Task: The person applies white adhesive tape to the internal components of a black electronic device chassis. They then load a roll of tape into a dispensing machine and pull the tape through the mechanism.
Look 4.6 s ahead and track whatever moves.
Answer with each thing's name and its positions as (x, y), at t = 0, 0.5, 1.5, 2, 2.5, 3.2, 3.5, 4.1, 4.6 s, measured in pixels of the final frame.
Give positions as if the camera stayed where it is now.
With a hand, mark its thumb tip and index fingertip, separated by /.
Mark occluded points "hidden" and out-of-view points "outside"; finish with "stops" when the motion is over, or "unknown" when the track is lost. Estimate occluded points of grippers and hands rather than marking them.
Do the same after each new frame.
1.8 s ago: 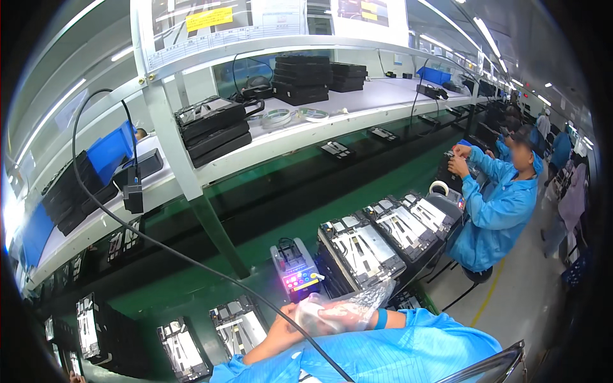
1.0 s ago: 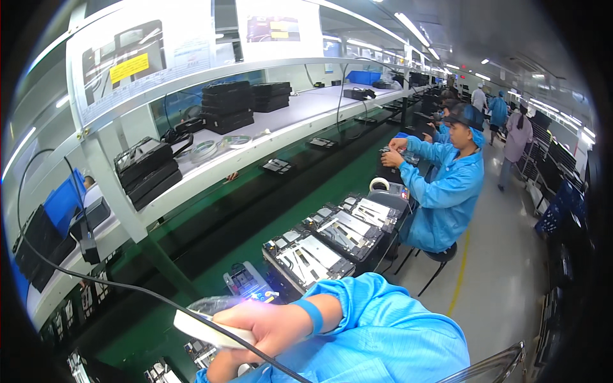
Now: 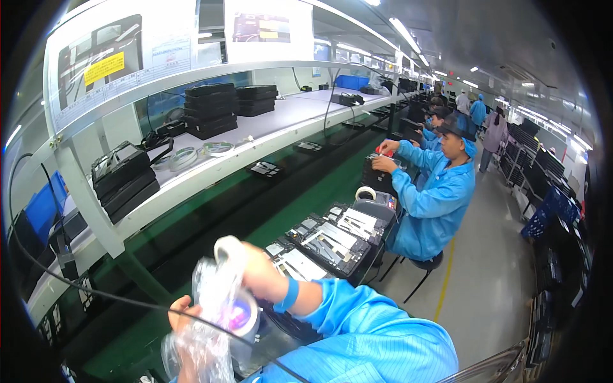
clear plastic bag of tape rolls: (211, 321) (263, 82) (235, 125) stops
white tape roll: (231, 251) (324, 90) (226, 307) (228, 348) (254, 338) (237, 350) (212, 349) (200, 346) (207, 343)
white tape roll: (224, 254) (220, 275) (213, 316) (216, 356) (219, 357) (206, 356) (198, 355) stops
left hand: (210, 324)/(194, 307) (207, 360)/(194, 346) (238, 348)/(225, 330) (231, 358)/(231, 354) (233, 362)/(228, 357) (235, 356)/(228, 340) (184, 346)/(194, 340) (176, 344)/(184, 342) (206, 352)/(204, 341)
right hand: (228, 251)/(223, 252) (309, 87)/(314, 84) (237, 316)/(221, 311) (241, 363)/(240, 358) (257, 328)/(252, 337) (249, 352)/(233, 357) (237, 354)/(227, 358) (228, 354)/(220, 354) (220, 349)/(217, 350)

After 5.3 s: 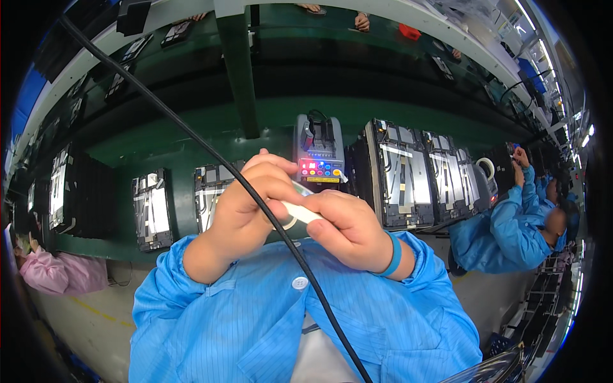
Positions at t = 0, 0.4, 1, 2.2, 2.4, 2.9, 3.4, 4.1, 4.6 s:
white tape roll: (300, 209) (290, 206) (291, 209) (297, 217) (300, 209) (313, 201) (295, 197) (299, 197) (318, 207)
left hand: (288, 212)/(295, 200) (240, 167)/(263, 176) (244, 185)/(264, 181) (281, 245)/(284, 190) (274, 251)/(276, 195) (253, 199)/(238, 170) (291, 219)/(275, 191) (282, 177)/(283, 165) (309, 198)/(316, 169)
right hand: (308, 230)/(296, 215) (321, 244)/(301, 231) (323, 248)/(302, 235) (333, 245)/(313, 237) (336, 238)/(317, 234) (346, 236)/(327, 233) (321, 229)/(312, 222) (334, 229)/(306, 223) (327, 235)/(314, 225)

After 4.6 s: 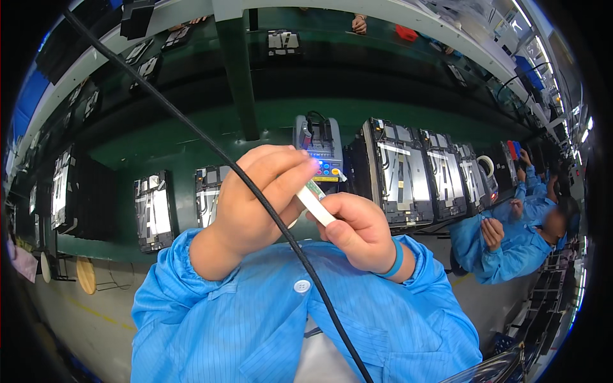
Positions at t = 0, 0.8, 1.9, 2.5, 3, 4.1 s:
white tape roll: (314, 202) (328, 190) (311, 176) (313, 136) (334, 114) (321, 110)
left hand: (306, 194)/(312, 165) (299, 203)/(297, 192) (296, 190)/(291, 180) (300, 112)/(300, 118) (333, 119)/(329, 123) (318, 139)/(319, 135)
right hand: (324, 230)/(311, 221) (315, 231)/(315, 212) (319, 212)/(312, 202) (324, 171)/(318, 159) (334, 106)/(330, 113) (320, 118)/(320, 122)

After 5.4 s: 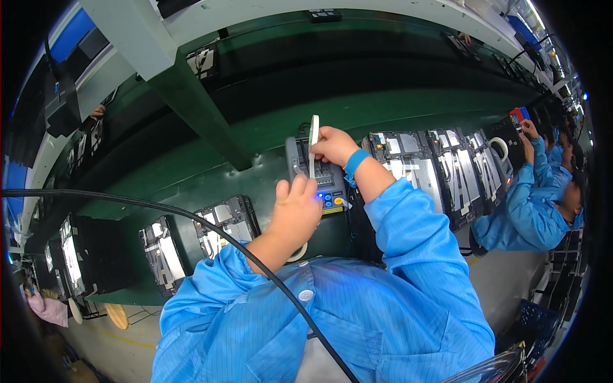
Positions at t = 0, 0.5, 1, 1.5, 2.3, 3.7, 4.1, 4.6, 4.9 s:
white tape roll: (314, 139) (301, 143) stops
white tape roll: (294, 249) (294, 249) (294, 249) (290, 240) (334, 280) (301, 312) (303, 302) (346, 307) (347, 305)
left hand: (313, 208)/(311, 205) (312, 210)/(307, 208) (307, 228)/(303, 216) (285, 255)/(286, 250) (319, 300)/(325, 283) (305, 363)/(322, 306) (300, 334)/(296, 298) (286, 327)/(288, 333) (292, 329)/(288, 331)
right hand: (309, 152)/(312, 146) (314, 160)/(314, 146) (324, 199)/(324, 191) (316, 270)/(321, 266) (358, 285)/(330, 268) (315, 323)/(306, 322) (322, 321)/(310, 314) (326, 327)/(319, 317) (322, 327)/(316, 319)

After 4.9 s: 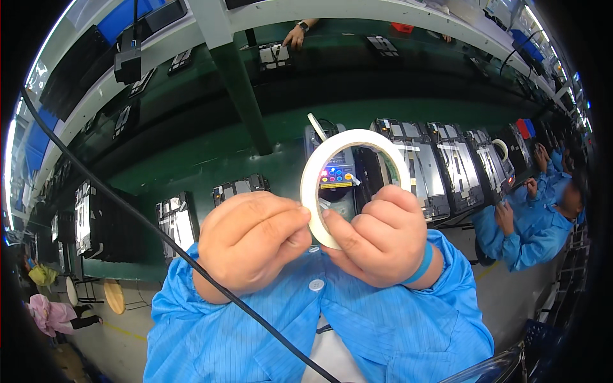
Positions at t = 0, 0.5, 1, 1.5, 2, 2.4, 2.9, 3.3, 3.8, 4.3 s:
white tape roll: (355, 188) (355, 190) (354, 186) (346, 189) (358, 181) (363, 186) (325, 212) (327, 226) (333, 181) (324, 178)
left hand: (305, 231)/(304, 213) (300, 221)/(303, 208) (306, 223)/(303, 210) (305, 212)/(293, 210) (302, 203)/(299, 198) (306, 196)/(300, 197) (244, 150)/(246, 152) (274, 172)/(273, 183) (327, 173)/(327, 182) (324, 155)/(322, 152)
right hand: (332, 241)/(328, 215) (330, 242)/(328, 215) (332, 238)/(330, 210) (328, 238)/(325, 210) (328, 228)/(330, 203) (329, 224)/(335, 216) (353, 253)/(342, 234) (344, 258)/(335, 252) (345, 219)/(339, 179) (330, 164)/(335, 158)

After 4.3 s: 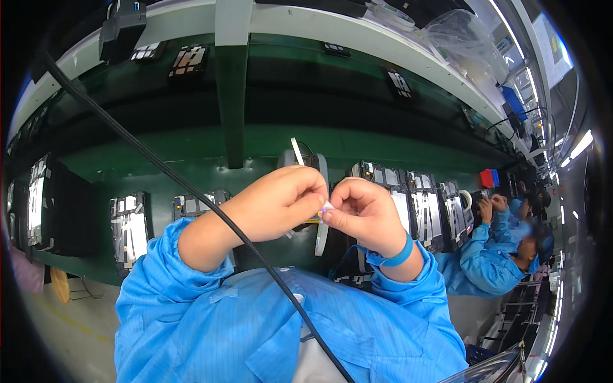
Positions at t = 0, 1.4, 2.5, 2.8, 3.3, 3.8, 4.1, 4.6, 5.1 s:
white tape roll: (298, 153) (298, 153) (298, 153) (302, 162) (304, 164) (300, 153) stops
white tape roll: (322, 233) (323, 137) (312, 151) (312, 150) (310, 157) (308, 155) (309, 155) stops
left hand: (323, 206)/(319, 200) (323, 135)/(330, 135) (288, 152)/(317, 145) (299, 155)/(317, 150) (299, 155)/(314, 151) (287, 202)/(289, 195) (295, 213)/(291, 210) (282, 227)/(282, 222) (272, 232)/(268, 230)
right hand: (324, 214)/(329, 207) (371, 199)/(379, 193) (331, 191)/(334, 187) (330, 191)/(333, 187) (317, 200)/(320, 197) (315, 199)/(318, 196) (316, 196)/(318, 196) (316, 203)/(318, 200) (320, 200)/(322, 203)

